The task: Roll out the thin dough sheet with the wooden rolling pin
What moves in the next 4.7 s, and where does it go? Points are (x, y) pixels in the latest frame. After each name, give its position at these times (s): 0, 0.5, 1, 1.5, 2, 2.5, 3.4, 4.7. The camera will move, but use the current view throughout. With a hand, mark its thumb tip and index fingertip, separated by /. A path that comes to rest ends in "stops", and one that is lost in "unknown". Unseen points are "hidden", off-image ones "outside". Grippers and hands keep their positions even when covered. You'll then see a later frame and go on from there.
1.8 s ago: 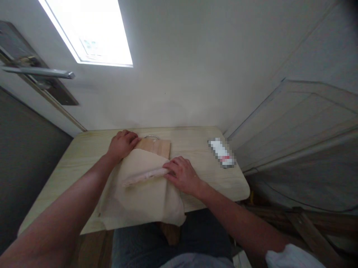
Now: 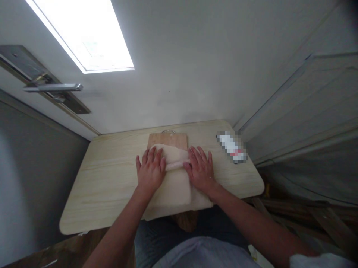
wooden rolling pin: (175, 165) (173, 157) (175, 169) (174, 161) (173, 156) (174, 166) (172, 153) (172, 149)
left hand: (164, 160)/(163, 149) (163, 148)/(162, 139) (167, 171)/(166, 157) (165, 155)/(164, 142) (165, 145)/(166, 136) (168, 162)/(164, 152) (165, 141)/(164, 134) (165, 135)/(164, 130)
right hand: (185, 163)/(187, 150) (181, 150)/(183, 142) (183, 165)/(185, 153) (179, 150)/(180, 140) (177, 141)/(179, 133) (180, 159)/(183, 148) (177, 139)/(179, 131) (176, 137)/(178, 130)

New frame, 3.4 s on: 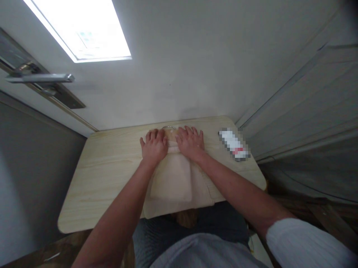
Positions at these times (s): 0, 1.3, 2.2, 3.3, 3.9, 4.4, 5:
wooden rolling pin: (173, 150) (172, 146) (173, 149) (172, 148) (168, 161) (151, 140) (151, 134)
left hand: (166, 138)/(164, 130) (165, 132)/(164, 126) (166, 140)/(165, 134) (168, 137)/(166, 131) (151, 180)/(144, 166) (134, 183)/(131, 179) (141, 173)/(133, 162)
right hand: (177, 135)/(180, 128) (176, 134)/(179, 126) (178, 146)/(181, 137) (176, 145)/(179, 135) (178, 164)/(178, 159) (159, 146)/(161, 141) (157, 140)/(160, 135)

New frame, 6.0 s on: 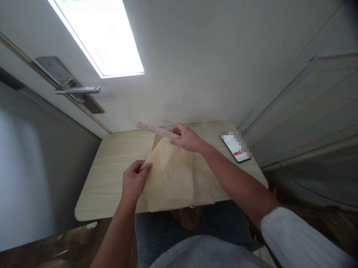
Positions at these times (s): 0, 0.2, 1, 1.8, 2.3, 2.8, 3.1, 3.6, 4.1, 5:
wooden rolling pin: (161, 132) (165, 118) (175, 158) (177, 173) (175, 165) (175, 165) (178, 167) (175, 159) (173, 153) (173, 153)
left hand: (152, 164)/(151, 165) (154, 156)/(153, 155) (149, 158)/(149, 158) (169, 170)/(168, 158) (168, 156)/(166, 146) (168, 158)/(166, 149) (167, 165)/(164, 157) (169, 154)/(166, 144) (168, 144)/(165, 136) (167, 146)/(165, 138)
right hand: (172, 141)/(172, 134) (175, 131)/(174, 123) (189, 166)/(187, 159) (184, 171)/(184, 158) (180, 155)/(181, 143) (180, 158)/(184, 148) (187, 172)/(185, 160) (180, 154)/(182, 144) (178, 143)/(179, 134) (178, 145)/(179, 137)

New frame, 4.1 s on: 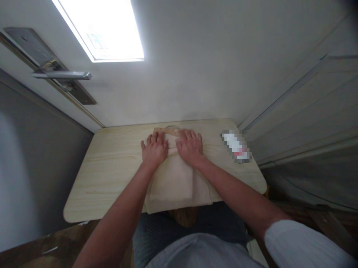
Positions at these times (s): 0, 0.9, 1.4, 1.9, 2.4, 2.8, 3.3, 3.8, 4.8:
wooden rolling pin: (172, 151) (172, 151) (171, 147) (172, 149) (174, 155) (172, 147) (171, 141) (172, 147) (171, 140)
left hand: (166, 142)/(163, 133) (166, 143)/(163, 135) (165, 134)/(163, 128) (166, 139)/(165, 133) (168, 151)/(165, 142) (166, 139)/(164, 131) (165, 128)/(163, 123) (166, 136)/(165, 132) (163, 130)/(160, 124)
right hand: (178, 140)/(179, 131) (178, 143)/(179, 134) (174, 134)/(176, 126) (177, 140)/(178, 131) (178, 149)/(182, 139) (174, 138)/(177, 130) (171, 127)/(175, 121) (174, 137)/(177, 130) (175, 130)/(178, 124)

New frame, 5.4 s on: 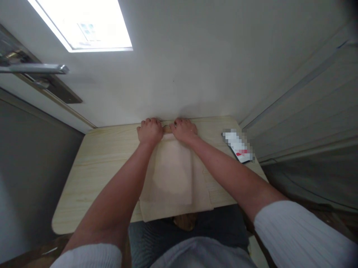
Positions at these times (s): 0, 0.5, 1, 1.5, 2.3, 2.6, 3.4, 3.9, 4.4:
wooden rolling pin: (168, 137) (168, 134) (169, 132) (168, 133) (168, 165) (166, 183) (157, 167) (155, 163) (152, 160)
left hand: (159, 123)/(157, 124) (158, 119)/(156, 122) (164, 116)/(161, 120) (163, 117)/(161, 121) (166, 173)/(160, 166) (167, 195)/(161, 181) (150, 167)/(145, 155) (143, 157)/(142, 148) (138, 152)/(139, 148)
right hand: (171, 124)/(176, 124) (172, 118)/(176, 122) (173, 117)/(177, 120) (169, 117)/(176, 122) (177, 159)/(176, 154) (169, 169)/(168, 155) (152, 149)/(154, 138) (144, 141)/(151, 133) (141, 134)/(150, 128)

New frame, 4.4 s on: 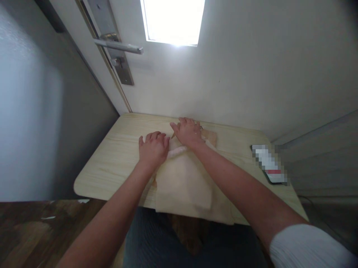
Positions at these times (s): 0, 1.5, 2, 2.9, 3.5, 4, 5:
wooden rolling pin: (175, 151) (179, 150) (178, 146) (174, 142) (173, 140) (173, 141) (195, 147)
left hand: (168, 138)/(166, 136) (178, 150)/(172, 140) (175, 144)/(171, 138) (169, 136)/(169, 135) (167, 132)/(169, 132) (169, 134)/(168, 131) (194, 151)/(191, 143)
right hand: (172, 124)/(180, 122) (178, 132)/(179, 127) (174, 128)/(176, 123) (169, 118)/(175, 118) (165, 115)/(173, 119) (168, 115)/(175, 119) (199, 149)/(200, 143)

